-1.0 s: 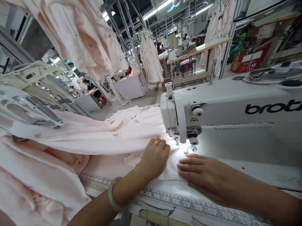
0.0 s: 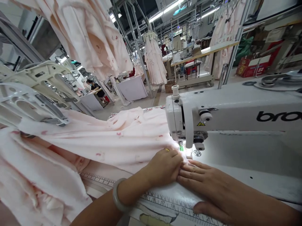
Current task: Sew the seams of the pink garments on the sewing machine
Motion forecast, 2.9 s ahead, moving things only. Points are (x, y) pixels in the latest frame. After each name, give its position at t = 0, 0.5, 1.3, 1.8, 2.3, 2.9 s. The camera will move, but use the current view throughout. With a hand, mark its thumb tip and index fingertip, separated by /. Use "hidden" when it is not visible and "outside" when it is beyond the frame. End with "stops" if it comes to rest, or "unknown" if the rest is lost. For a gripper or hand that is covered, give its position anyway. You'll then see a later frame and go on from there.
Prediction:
left hand: (178, 163)/(179, 166) (174, 163)/(178, 163) (182, 165)/(183, 167) (184, 167)/(184, 171) (184, 169)/(183, 169) (175, 161)/(179, 155)
right hand: (190, 215)/(170, 178) (192, 185)/(178, 168) (192, 176)/(192, 181) (193, 179)/(192, 183) (192, 169)/(192, 175) (191, 167)/(182, 153)

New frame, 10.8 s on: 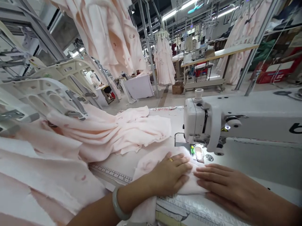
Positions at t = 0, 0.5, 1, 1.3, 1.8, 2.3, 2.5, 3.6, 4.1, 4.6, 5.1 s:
pink ruffled garment piece: (158, 173) (157, 169) (159, 166) (159, 164) (157, 158) (158, 155) (158, 154) (156, 155) (153, 170) (160, 179) (167, 184)
left hand: (189, 178)/(194, 169) (184, 158)/(190, 155) (187, 159)/(191, 159) (185, 156)/(190, 157) (182, 166)/(194, 169) (184, 155)/(192, 160) (184, 156)/(193, 159) (180, 149)/(191, 153) (161, 132)/(163, 127) (177, 162)/(174, 156) (193, 175)/(185, 163)
right hand: (208, 191)/(193, 179) (202, 177)/(193, 167) (204, 177)/(194, 166) (207, 173)/(197, 165) (207, 177)/(195, 163) (206, 172)/(194, 156) (202, 174)/(191, 158) (205, 170)/(196, 157) (204, 168)/(197, 158) (204, 189)/(191, 176) (201, 182)/(203, 178)

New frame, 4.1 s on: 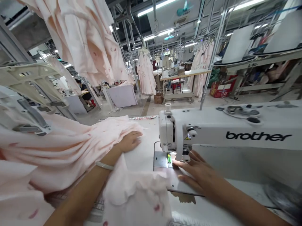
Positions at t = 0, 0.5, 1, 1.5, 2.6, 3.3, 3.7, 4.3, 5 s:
pink ruffled garment piece: (132, 185) (138, 195) (144, 200) (145, 202) (144, 205) (145, 190) (145, 190) (144, 178) (145, 178)
left hand: (142, 141)/(144, 136) (155, 172)/(153, 166) (169, 184)/(161, 172) (172, 186)/(160, 177) (163, 180)/(171, 175) (163, 170)/(170, 166) (162, 171)/(169, 169) (161, 165)/(168, 166) (165, 167)/(170, 168)
right hand: (178, 175)/(172, 165) (178, 197)/(167, 186) (175, 191)/(177, 186) (178, 192)/(173, 188) (175, 190)/(168, 179) (176, 180)/(167, 163) (177, 184)/(171, 177) (179, 180)/(170, 165) (178, 179)/(167, 165)

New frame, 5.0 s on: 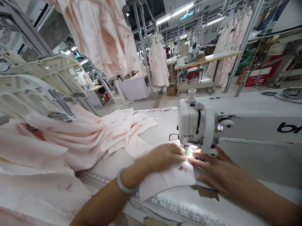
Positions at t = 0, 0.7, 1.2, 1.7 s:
pink ruffled garment piece: (160, 168) (162, 165) (160, 164) (158, 185)
left hand: (182, 160)/(188, 162) (176, 154)/(185, 155) (165, 143)/(167, 143) (167, 218)/(158, 209)
right hand: (198, 174)/(186, 158) (199, 170)/(191, 158) (201, 170)/(194, 164) (189, 209)/(173, 187)

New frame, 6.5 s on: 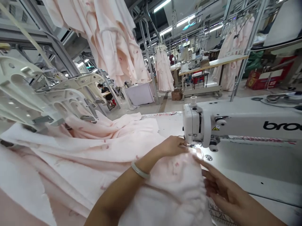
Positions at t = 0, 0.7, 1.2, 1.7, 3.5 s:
pink garment with gathered waistband: (123, 176) (130, 161) (129, 161) (129, 162) (127, 170)
left hand: (189, 150)/(185, 150) (189, 157)/(189, 157) (192, 159)/(191, 158) (189, 158)/(188, 156) (187, 179)/(196, 181)

